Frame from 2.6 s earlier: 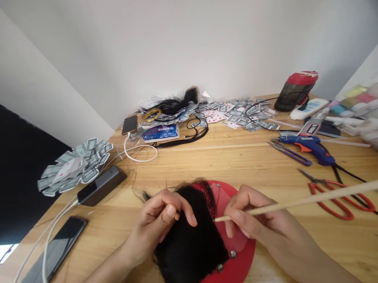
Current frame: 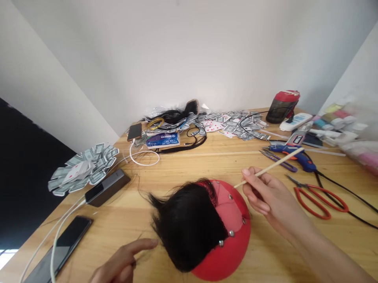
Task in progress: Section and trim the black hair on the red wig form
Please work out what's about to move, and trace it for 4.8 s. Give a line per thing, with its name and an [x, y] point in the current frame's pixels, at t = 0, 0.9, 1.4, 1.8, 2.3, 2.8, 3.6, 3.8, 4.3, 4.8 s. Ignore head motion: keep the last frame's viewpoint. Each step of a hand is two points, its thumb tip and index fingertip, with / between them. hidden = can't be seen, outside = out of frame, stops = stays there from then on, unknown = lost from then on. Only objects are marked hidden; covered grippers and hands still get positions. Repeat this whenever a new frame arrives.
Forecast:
long wooden hair hook tool: [269, 167] [284, 167] [258, 180] [259, 182] [258, 188] [256, 194] [340, 194] [304, 191] [275, 213] [248, 214]
right hand: [241, 170]/[250, 186] [246, 163]/[257, 186] [243, 176]/[265, 196] [241, 178]/[263, 203] [239, 188]/[262, 211] [234, 195]/[250, 223] [257, 195]/[271, 221] [255, 191]/[268, 225] [241, 204]/[227, 187] [207, 189]/[208, 195]

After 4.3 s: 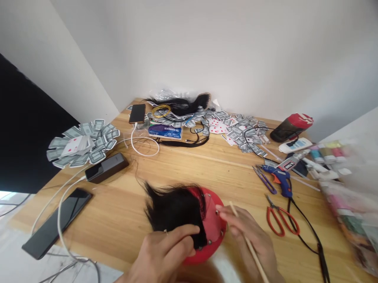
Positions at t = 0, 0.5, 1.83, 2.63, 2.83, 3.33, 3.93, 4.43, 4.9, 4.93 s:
long wooden hair hook tool: [250, 245] [228, 234] [202, 224] [238, 211] [214, 203] [253, 206] [266, 185] [255, 195] [208, 200] [210, 200]
red wig form with black hair: [189, 222] [186, 221] [184, 202] [187, 196] stops
left hand: [197, 268]/[193, 253] [170, 224]/[174, 233] [168, 174]/[177, 179] [185, 167]/[186, 182] [192, 165]/[193, 175] [197, 170]/[194, 176] [191, 167]/[190, 175] [186, 172]/[187, 182] [189, 174]/[184, 188] [189, 174]/[184, 188]
right hand: [226, 227]/[219, 211] [200, 202]/[200, 206] [188, 212]/[188, 188] [204, 170]/[200, 165] [187, 169]/[187, 168] [206, 162]/[205, 168] [216, 155]/[216, 165] [230, 156]/[229, 159] [191, 176]/[184, 173] [192, 175]/[186, 175]

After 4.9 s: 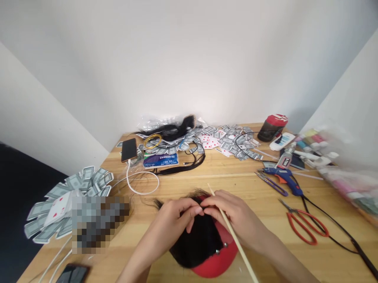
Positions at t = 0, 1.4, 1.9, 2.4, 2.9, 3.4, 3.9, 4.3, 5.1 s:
long wooden hair hook tool: [233, 233] [237, 235] [265, 226] [241, 233] [248, 228] [235, 235] [244, 244] [250, 245] [306, 232]
left hand: [200, 206]/[200, 225] [207, 198]/[212, 207] [203, 200]/[202, 215] [205, 201]/[205, 207] [193, 193]/[196, 194] [203, 198]/[206, 201] [195, 192]/[197, 200] [202, 197]/[204, 201] [208, 229]/[219, 238]
right hand: [204, 207]/[198, 208] [211, 206]/[208, 212] [233, 187]/[227, 180] [215, 197]/[212, 203] [232, 189]/[225, 184] [211, 199]/[206, 203] [203, 202]/[202, 208] [204, 202]/[203, 203] [241, 203]/[228, 195]

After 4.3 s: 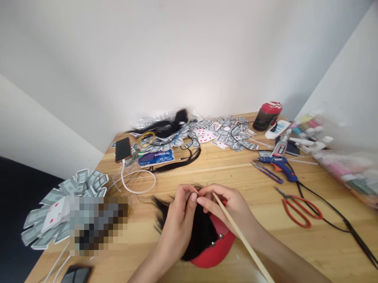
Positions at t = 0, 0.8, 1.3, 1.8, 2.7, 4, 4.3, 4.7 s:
long wooden hair hook tool: [243, 237] [298, 220] [269, 242] [256, 235] [252, 236] [246, 242] [244, 246] [239, 249]
left hand: [195, 193]/[198, 196] [203, 224]/[213, 231] [211, 241]/[215, 245] [212, 241]/[215, 246] [213, 241]/[215, 245] [212, 241]/[215, 245] [213, 243]/[215, 246] [212, 240]/[215, 244]
right hand: [197, 198]/[196, 199] [234, 196]/[221, 188] [223, 220]/[222, 222] [220, 219]/[220, 222] [219, 219]/[222, 225] [215, 216]/[214, 232] [213, 217]/[213, 237] [214, 221]/[215, 238]

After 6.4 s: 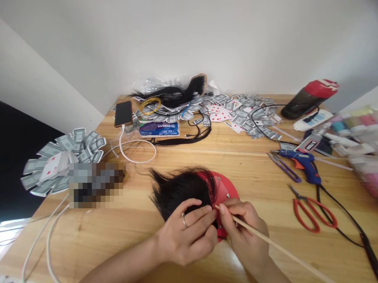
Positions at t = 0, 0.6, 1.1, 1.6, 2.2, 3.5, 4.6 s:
long wooden hair hook tool: [273, 244] [306, 246] [308, 230] [302, 223] [297, 218] [283, 206] [301, 249]
left hand: [213, 233]/[212, 234] [204, 214]/[212, 223] [205, 203]/[202, 214] [206, 202]/[202, 209] [203, 206]/[203, 207] [207, 212]/[215, 219] [204, 206]/[212, 216]
right hand: [222, 206]/[224, 216] [222, 204]/[224, 214] [225, 201]/[226, 214] [225, 201]/[226, 212] [225, 200]/[225, 210] [225, 198]/[227, 205] [225, 207]/[227, 213]

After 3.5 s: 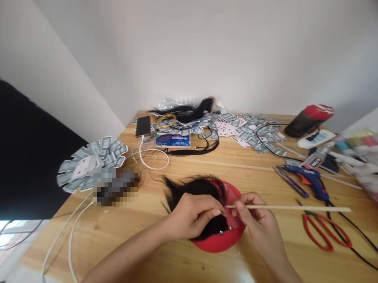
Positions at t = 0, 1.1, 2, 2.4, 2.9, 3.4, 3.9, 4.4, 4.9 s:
long wooden hair hook tool: [288, 208] [306, 247] [292, 253] [288, 255] [259, 255] [256, 253] [292, 255] [306, 260] [311, 252]
left hand: [221, 210]/[227, 219] [218, 206]/[225, 216] [218, 210]/[225, 218] [217, 210]/[225, 217] [218, 209]/[224, 217] [217, 208]/[224, 217] [215, 197]/[221, 207] [213, 193]/[218, 205] [213, 191]/[214, 205]
right hand: [237, 200]/[238, 209] [236, 210]/[238, 215] [236, 213]/[239, 218] [236, 212]/[238, 219] [230, 212]/[227, 228] [232, 213]/[228, 228] [235, 212]/[239, 222] [233, 209]/[237, 215] [235, 208]/[237, 216]

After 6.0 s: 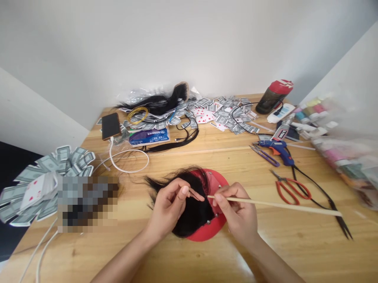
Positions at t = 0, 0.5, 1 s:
long wooden hair hook tool: [274, 205] [265, 189] [257, 177]
right hand: [218, 193]/[222, 200] [217, 189]/[222, 200] [214, 182]/[224, 199]

